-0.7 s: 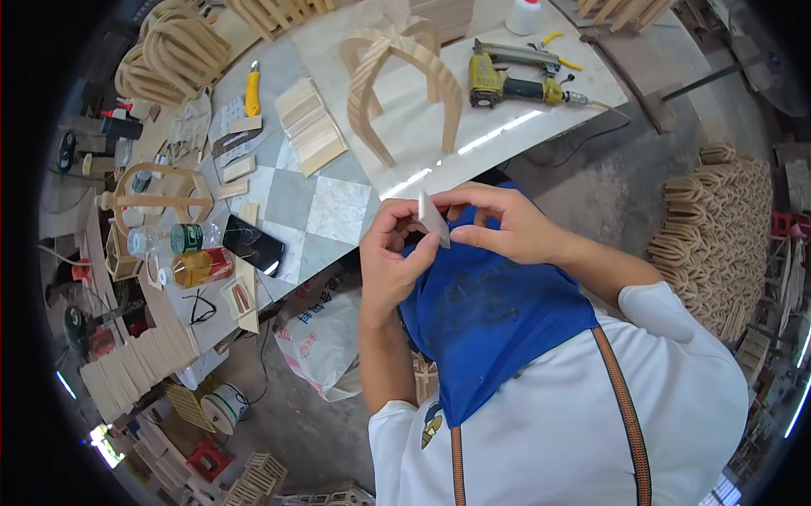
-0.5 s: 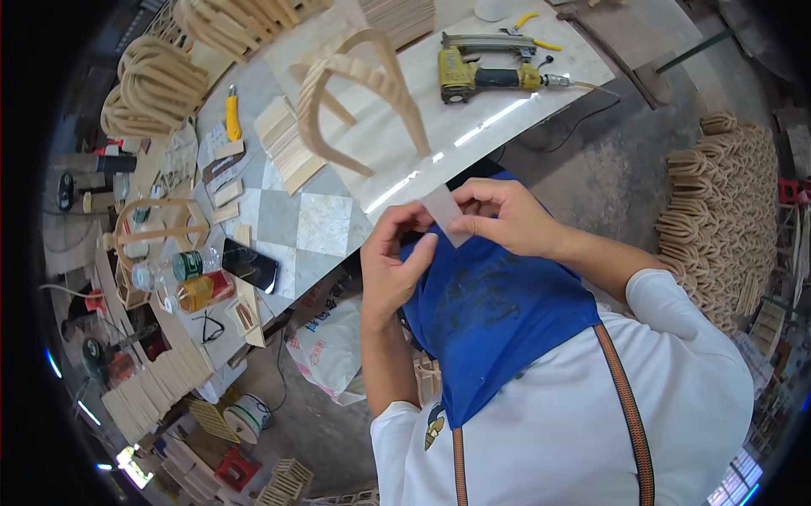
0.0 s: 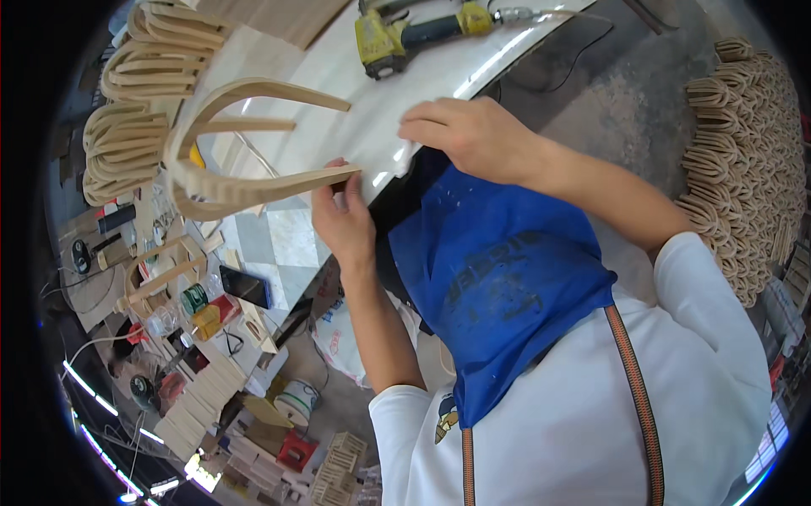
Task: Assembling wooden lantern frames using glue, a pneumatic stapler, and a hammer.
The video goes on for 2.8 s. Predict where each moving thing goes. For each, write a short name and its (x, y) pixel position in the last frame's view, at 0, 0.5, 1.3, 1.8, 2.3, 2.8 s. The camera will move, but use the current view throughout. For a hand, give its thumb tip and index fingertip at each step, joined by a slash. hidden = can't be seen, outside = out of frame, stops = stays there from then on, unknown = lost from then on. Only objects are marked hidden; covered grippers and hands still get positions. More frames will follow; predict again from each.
small flat wooden slat: (405, 154) (357, 158) (352, 163) (349, 166) (350, 137) (332, 163)
yellow and black pneumatic stapler: (405, 34) hidden hidden hidden hidden (477, 128)
left hand: (360, 174)/(343, 157) (355, 182)/(338, 170) (362, 179)/(341, 162) (357, 184)/(336, 166) (360, 176)/(340, 159) (347, 196)/(331, 181)
right hand: (436, 135)/(411, 126) (370, 138)/(359, 138) (359, 147)/(356, 146) (359, 145)/(350, 145) unknown

